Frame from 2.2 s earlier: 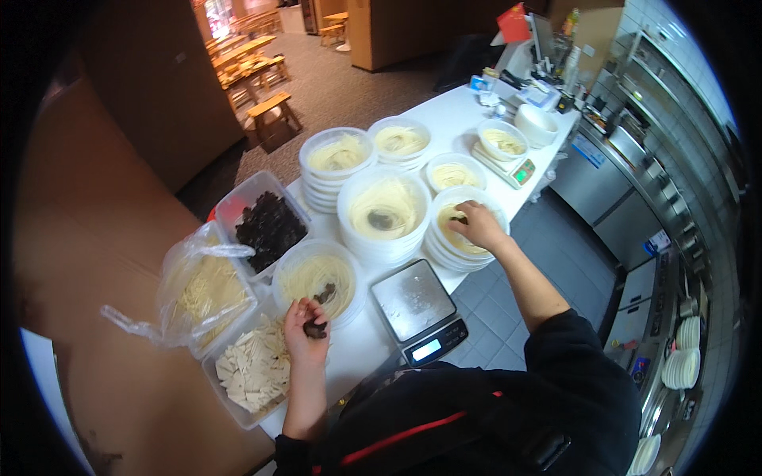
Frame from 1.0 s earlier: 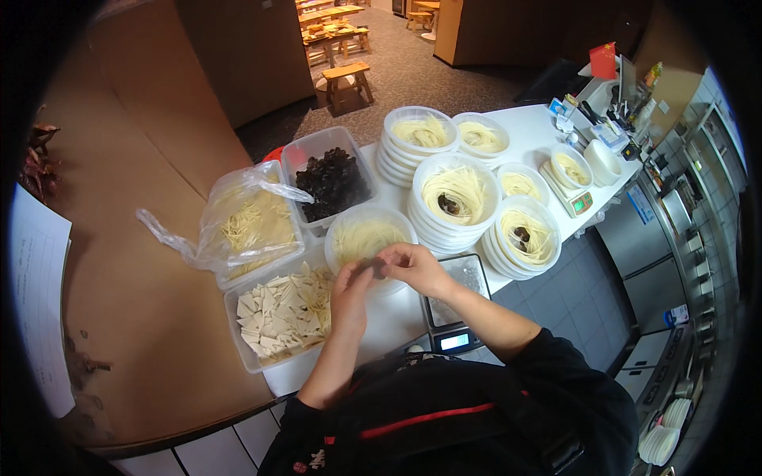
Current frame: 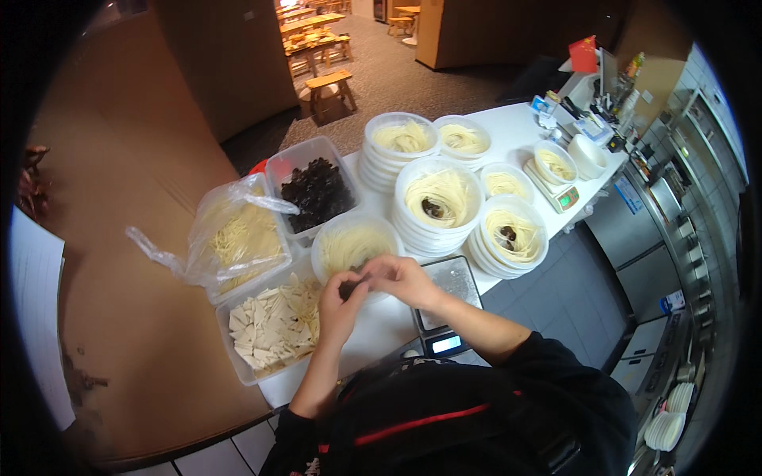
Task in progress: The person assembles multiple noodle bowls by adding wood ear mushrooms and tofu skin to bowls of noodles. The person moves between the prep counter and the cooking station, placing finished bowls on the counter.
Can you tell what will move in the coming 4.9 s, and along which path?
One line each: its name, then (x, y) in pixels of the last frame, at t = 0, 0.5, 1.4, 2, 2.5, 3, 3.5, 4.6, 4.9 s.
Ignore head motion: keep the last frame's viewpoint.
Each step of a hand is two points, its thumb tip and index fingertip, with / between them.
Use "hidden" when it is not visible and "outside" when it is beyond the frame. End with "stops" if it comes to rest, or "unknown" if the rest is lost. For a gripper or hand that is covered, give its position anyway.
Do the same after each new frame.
dark wood ear mushroom clump: (349, 288) (346, 289) (349, 283) (353, 292) (342, 290) (346, 295) hidden (349, 233) (349, 245)
dark wood ear mushroom pieces: hidden hidden (374, 276) (494, 183) (496, 188) stops
left hand: (364, 285)/(358, 279) (361, 290)/(356, 283) (356, 285)/(353, 278) (354, 296)/(352, 287) (347, 297)/(340, 284) (353, 294)/(349, 289) (363, 277)/(362, 271) (343, 234)/(339, 228) (342, 250)/(342, 240)
right hand: (371, 283)/(366, 275) (367, 280)/(367, 275) (368, 284)/(364, 276) (494, 182)/(491, 182) (466, 180)/(459, 171) (364, 286)/(362, 283) (364, 262)/(356, 271) (358, 238)/(354, 230) (356, 248)/(355, 240)

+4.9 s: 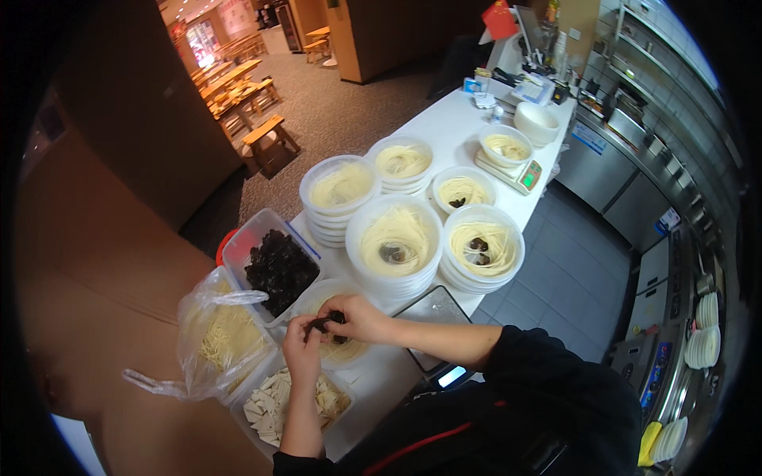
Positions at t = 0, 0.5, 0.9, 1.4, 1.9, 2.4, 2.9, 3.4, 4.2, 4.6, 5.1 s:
dark wood ear mushroom clump: (321, 322) (342, 322) (326, 331) (337, 300) (316, 342) (294, 376) (286, 362) (278, 291) (286, 274) (325, 192) (349, 188)
dark wood ear mushroom pieces: (337, 317) (363, 226) (395, 166) stops
left hand: (318, 328)/(314, 319) (338, 313)/(335, 309) (328, 331)/(326, 322) (345, 301)/(337, 296) (325, 333)/(319, 328) (290, 377)/(289, 369) (285, 360)/(283, 351) (283, 289)/(281, 286) (267, 278)/(263, 267) (294, 360)/(282, 349) (285, 430)/(276, 424)
right hand: (329, 324)/(325, 316) (368, 229)/(366, 227) (393, 153)/(399, 148) (354, 296)/(346, 285) (312, 272)/(308, 271) (282, 279)/(278, 273) (277, 272)/(277, 267) (290, 285)/(290, 282) (282, 254)/(276, 272) (315, 183)/(313, 194) (292, 380)/(275, 375)

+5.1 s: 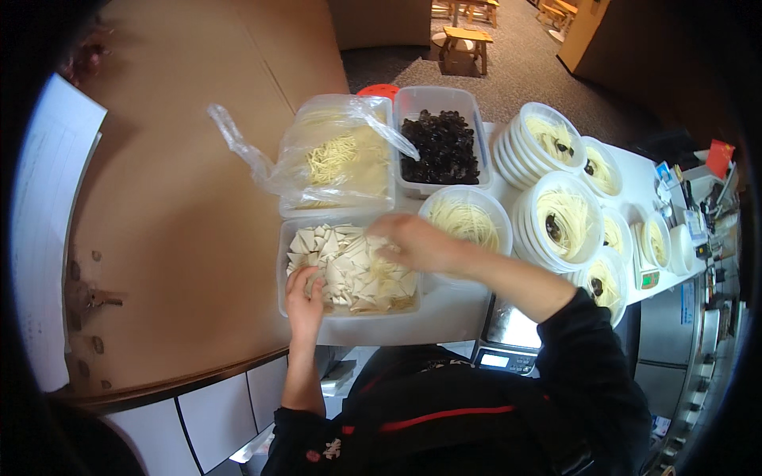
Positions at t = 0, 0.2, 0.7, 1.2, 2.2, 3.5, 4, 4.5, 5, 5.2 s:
pale tofu skin triangles: hidden hidden (355, 251) (400, 250) (469, 224) (471, 233) stops
pale tofu skin triangles: hidden hidden hidden (375, 260) (381, 273) (550, 238) (561, 231) stops
pale tofu skin triangles: hidden hidden hidden hidden hidden hidden (330, 247) (359, 246) (378, 247) (466, 230)
left hand: (320, 283)/(317, 271) (311, 298)/(308, 289) (328, 270)/(349, 260) (364, 263)/(377, 243) (378, 283)/(382, 252) (342, 256)/(343, 241) (332, 249)/(329, 242) (335, 249)/(342, 238) (343, 245)/(344, 235) (347, 241)/(351, 232)
right hand: (386, 248)/(374, 230) (356, 259)/(341, 243) (359, 271)/(348, 252) (404, 264)/(399, 251) (460, 238)/(460, 219) (536, 244)/(536, 231) (397, 272)/(392, 250) (363, 254)/(357, 237) (373, 259)/(377, 248) (465, 246)/(469, 231)

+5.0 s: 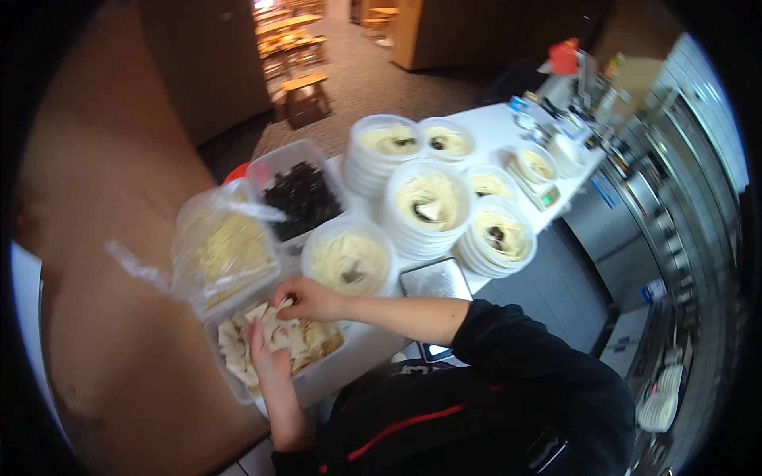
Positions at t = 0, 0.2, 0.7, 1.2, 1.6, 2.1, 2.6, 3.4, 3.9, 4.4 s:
pale tofu skin triangles: (283, 308) (342, 257) (464, 232) (495, 238) stops
pale tofu skin triangles: (276, 333) (273, 331) (314, 318) (317, 294) (475, 171) hidden hidden (490, 190) stops
pale tofu skin triangles: hidden hidden (318, 328) (327, 322) (299, 325) (314, 321) (310, 327) (432, 160) (440, 142) (440, 142)
left hand: (256, 321)/(254, 313) (258, 315)/(258, 307) (314, 305)/(311, 286) (315, 307)/(307, 293) (288, 302)/(288, 293) (306, 297)/(305, 288) (293, 311)/(297, 297) (288, 305)/(293, 295) (309, 291)/(294, 279) (304, 293)/(295, 291)
right hand: (281, 319)/(281, 308) (343, 269)/(341, 255) (454, 236)/(451, 224) (315, 303)/(306, 290) (472, 172)/(471, 162) (461, 176)/(459, 164) (306, 315)/(296, 310) (432, 164)/(427, 167) (482, 145)/(491, 143) (465, 151)/(467, 156)

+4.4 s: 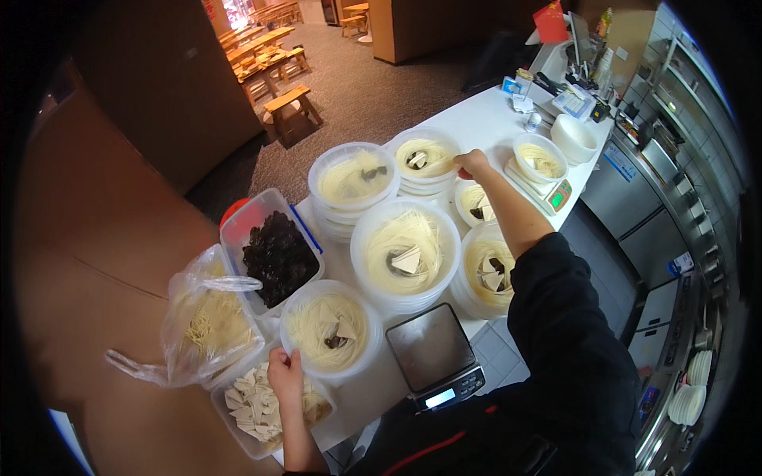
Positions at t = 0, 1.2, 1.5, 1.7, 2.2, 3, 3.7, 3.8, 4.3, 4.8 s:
translucent plastic bowl of noodles: (329, 328) (329, 328) (329, 328) (329, 328) (329, 328) (329, 328) (300, 323) (318, 290) (392, 248) (339, 198)
translucent plastic bowl of noodles: (406, 249) (406, 249) (406, 249) (406, 249) (406, 249) (406, 249) (406, 249) (406, 249) (388, 226) (369, 202)
translucent plastic bowl of noodles: (497, 269) (497, 269) (497, 269) (497, 269) (497, 269) (497, 269) (499, 268) (514, 247) (486, 202) (490, 129)
translucent plastic bowl of noodles: (479, 202) (479, 202) (479, 202) (479, 202) (479, 202) (479, 202) (479, 202) (479, 202) (480, 171) (481, 141)
pale tofu skin triangles: hidden (275, 398) (276, 389) (273, 386) (275, 394) (360, 174) (353, 186) (353, 186) (353, 186) hidden
left hand: (296, 354)/(287, 353) (261, 395)/(261, 390) (265, 399)/(258, 384) (272, 397)/(260, 384) (254, 405)/(262, 397) (275, 392)/(267, 383) (246, 335)/(244, 331) (258, 305)/(258, 298) (348, 259)/(342, 253) (295, 201)/(299, 197)
right hand: (453, 159)/(457, 165) (294, 392)/(273, 376) (278, 389)/(269, 383) (276, 389)/(270, 382) (273, 400)/(260, 396) (356, 169)/(362, 159) (529, 242)/(533, 239) (543, 223)/(547, 224) (514, 209)/(517, 214) (512, 159)/(510, 163)

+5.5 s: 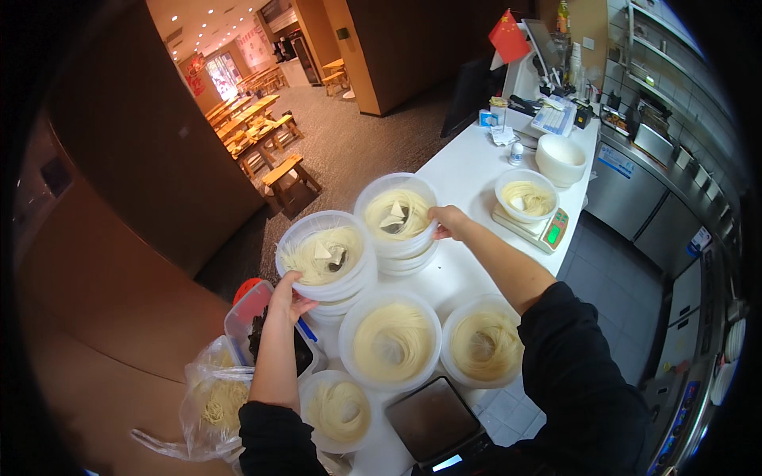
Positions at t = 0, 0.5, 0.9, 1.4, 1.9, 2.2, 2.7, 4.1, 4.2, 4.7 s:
translucent plastic bowl of noodles: (323, 252) (265, 259) (437, 325) (666, 405) hidden hidden hidden hidden hidden hidden
translucent plastic bowl of noodles: (329, 267) (288, 265) (448, 331) (653, 404) hidden hidden hidden hidden hidden hidden
translucent plastic bowl of noodles: (398, 212) (540, 222) (622, 412) outside hidden hidden hidden hidden hidden hidden
translucent plastic bowl of noodles: (399, 230) (515, 226) (607, 415) (670, 441) hidden hidden hidden hidden hidden hidden
translucent plastic bowl of noodles: (332, 280) (305, 270) (463, 344) (654, 412) hidden hidden hidden hidden hidden hidden
translucent plastic bowl of noodles: (400, 244) (518, 241) (649, 355) (695, 420) hidden hidden hidden hidden hidden hidden
left hand: (299, 275)/(303, 279) (250, 306)/(257, 292) (377, 359)/(386, 355) (641, 410)/(640, 393) (692, 420)/(692, 416) (691, 426)/(690, 423) (696, 423)/(693, 421) outside outside outside
right hand: (428, 214)/(429, 220) (547, 245)/(536, 245) (621, 443)/(617, 434) unknown

